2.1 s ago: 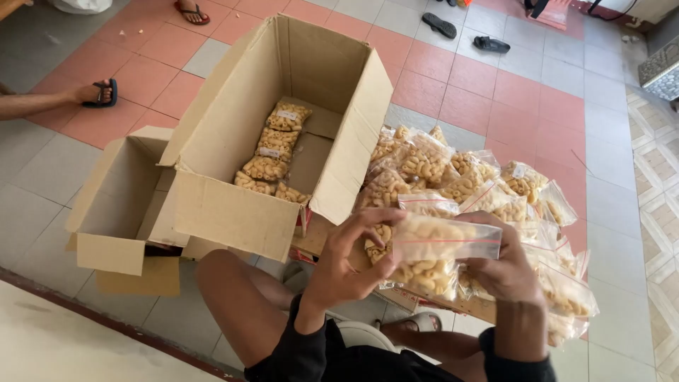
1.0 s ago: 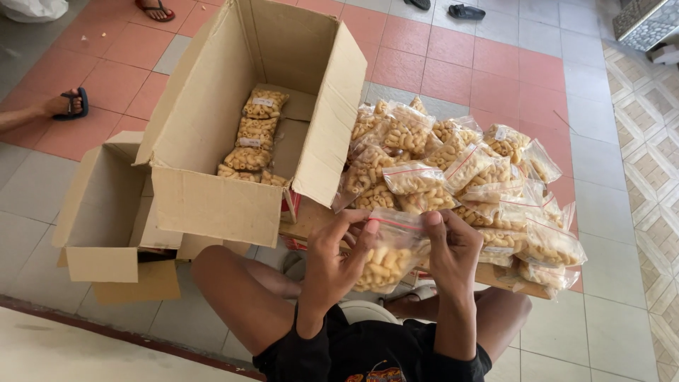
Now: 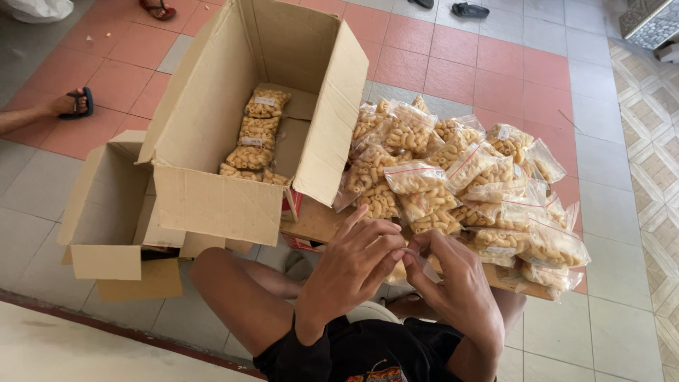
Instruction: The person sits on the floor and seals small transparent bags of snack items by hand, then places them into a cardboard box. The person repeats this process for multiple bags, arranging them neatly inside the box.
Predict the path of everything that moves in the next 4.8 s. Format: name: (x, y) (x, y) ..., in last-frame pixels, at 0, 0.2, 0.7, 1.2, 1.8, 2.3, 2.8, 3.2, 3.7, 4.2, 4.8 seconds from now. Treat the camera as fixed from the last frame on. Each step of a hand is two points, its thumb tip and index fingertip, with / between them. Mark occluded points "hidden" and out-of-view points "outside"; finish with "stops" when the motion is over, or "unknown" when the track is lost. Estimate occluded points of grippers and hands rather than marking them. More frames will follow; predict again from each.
clear zip bag of snacks: (399, 270) (399, 270) (392, 280) (384, 288) (398, 286) (393, 297) (392, 297) (389, 295) (395, 287) (391, 298) (387, 301)
left hand: (400, 255)/(404, 246) (398, 255)/(402, 249) (394, 254)/(392, 259) (390, 250)/(379, 256) (395, 266)/(388, 269) (399, 267)/(389, 276) (395, 262)/(379, 277) (397, 257)/(394, 253) (404, 260)/(391, 264) (392, 270)/(375, 276) (389, 270)/(375, 279)
right hand: (404, 257)/(414, 252) (402, 258)/(414, 263) (400, 261)/(416, 274) (385, 276)/(397, 270) (402, 274)/(400, 267) (400, 272)/(417, 287) (399, 270)/(416, 285) (393, 281)/(401, 263) (396, 273)/(406, 278) (391, 278)/(408, 288) (392, 281)/(415, 292)

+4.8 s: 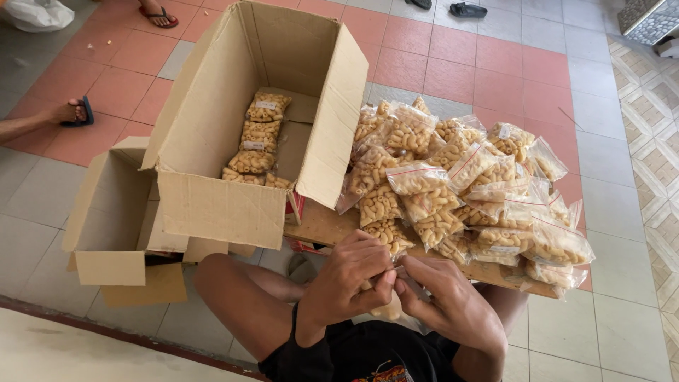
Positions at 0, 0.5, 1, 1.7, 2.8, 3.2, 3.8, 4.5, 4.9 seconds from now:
clear zip bag of snacks: (390, 302) (388, 300) (392, 310) (392, 312) (373, 312) (373, 303) (379, 314) (369, 308) (392, 299)
left hand: (392, 271)/(378, 281) (401, 273)/(377, 278) (406, 282)/(388, 287) (407, 282)/(385, 287) (399, 271)/(367, 279) (345, 284)/(366, 287) (403, 276)/(375, 286) (386, 265)/(358, 280) (393, 270)/(364, 283)
right hand: (395, 283)/(418, 293) (396, 277)/(418, 294) (396, 288)/(412, 300) (395, 297)/(411, 303) (378, 299)/(396, 308) (376, 298)/(400, 312) (385, 299)/(406, 312) (372, 298)/(384, 304) (372, 305)/(386, 290)

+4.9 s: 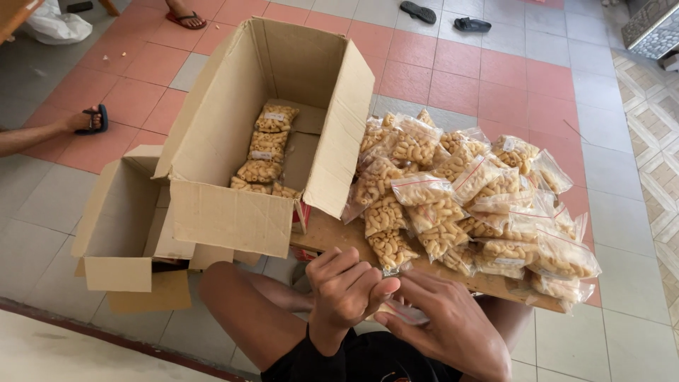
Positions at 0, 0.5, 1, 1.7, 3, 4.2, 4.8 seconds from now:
clear zip bag of snacks: (395, 310) (387, 311) (386, 315) (366, 315) (371, 316) (359, 308) (379, 310)
left hand: (396, 281)/(367, 293) (415, 284)/(376, 292) (415, 291)/(377, 295) (385, 278)/(357, 290) (395, 300)/(363, 299) (358, 290)/(340, 290) (397, 296)/(368, 290)
right hand: (375, 315)/(389, 301) (391, 298)/(399, 297) (398, 303)/(406, 305) (376, 301)/(389, 310) (377, 298)/(388, 307) (365, 308)/(386, 321) (381, 298)/(385, 291)

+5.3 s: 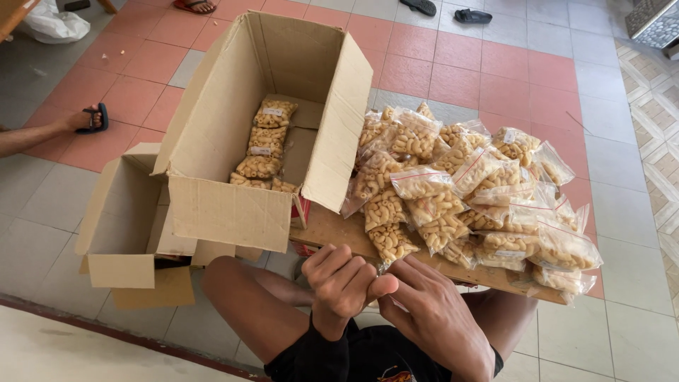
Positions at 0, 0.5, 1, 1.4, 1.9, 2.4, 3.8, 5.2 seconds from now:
clear zip bag of snacks: (372, 303) (362, 298) (364, 294) (375, 300) (374, 295) (376, 312) (361, 296) (345, 296)
left hand: (395, 285)/(363, 285) (374, 281)/(349, 282) (375, 266)/(350, 276) (396, 286)/(365, 281) (394, 321)/(364, 280) (413, 281)/(370, 287) (367, 271)/(344, 281) (334, 263)/(320, 274)
right hand: (379, 291)/(392, 295) (369, 293)/(384, 304) (370, 292)/(384, 300) (377, 285)/(386, 286) (381, 283)/(400, 298) (391, 288)/(405, 304) (370, 297)/(392, 311) (378, 309)/(393, 319)

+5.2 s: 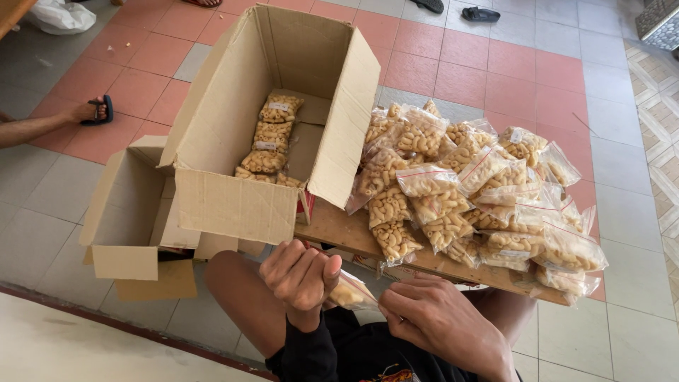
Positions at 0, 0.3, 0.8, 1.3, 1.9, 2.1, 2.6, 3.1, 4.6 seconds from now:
clear zip bag of snacks: (348, 293) (352, 290) (370, 285) (432, 280) (423, 266) (425, 259) (407, 256) (395, 239) (391, 244)
left hand: (339, 260)/(323, 270) (337, 257)/(323, 267) (325, 287)/(333, 291) (420, 303)/(419, 229) (408, 303)/(414, 240) (416, 298)/(417, 245) (401, 293)/(393, 238) (398, 269)/(382, 218) (360, 237)/(377, 221)
right hand: (381, 307)/(396, 317) (387, 304)/(405, 315) (415, 298)/(404, 276) (436, 334)/(436, 268) (443, 242)/(427, 200) (439, 224)/(431, 187) (396, 216)/(398, 212) (403, 196)/(398, 189) (395, 229)/(440, 244)

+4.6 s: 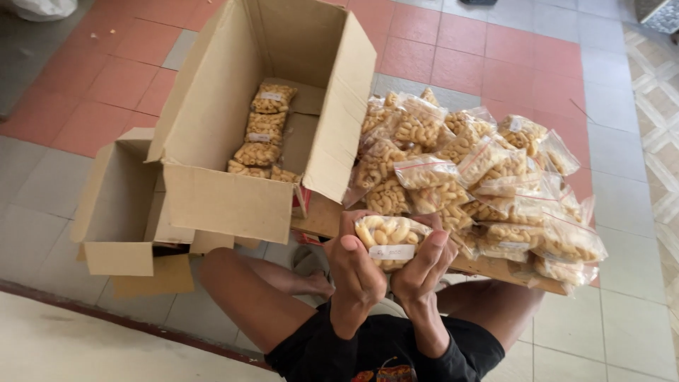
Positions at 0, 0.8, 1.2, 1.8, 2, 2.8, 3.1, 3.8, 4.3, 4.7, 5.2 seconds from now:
clear zip bag of snacks: (390, 240) (386, 243) (383, 237) (384, 244) (387, 246) (387, 254) (385, 244) (382, 242) (384, 243) (390, 241) (393, 244)
left hand: (359, 234)/(376, 216) (373, 241)/(363, 257) (349, 256)/(374, 214) (384, 246)/(369, 223) (371, 243)/(370, 225) (341, 247)/(376, 239) (365, 264)/(369, 230) (394, 246)/(369, 235) (359, 238)/(366, 225) (397, 256)/(375, 230) (374, 241)/(381, 223)
right hand: (394, 224)/(443, 240) (369, 262)/(400, 232) (389, 237)/(392, 228) (384, 236)/(411, 246) (405, 246)/(408, 238) (422, 247)/(398, 247) (395, 264)/(398, 239) (389, 239)/(413, 239) (379, 249)/(398, 244) (387, 250)/(420, 238) (398, 247)/(402, 237)

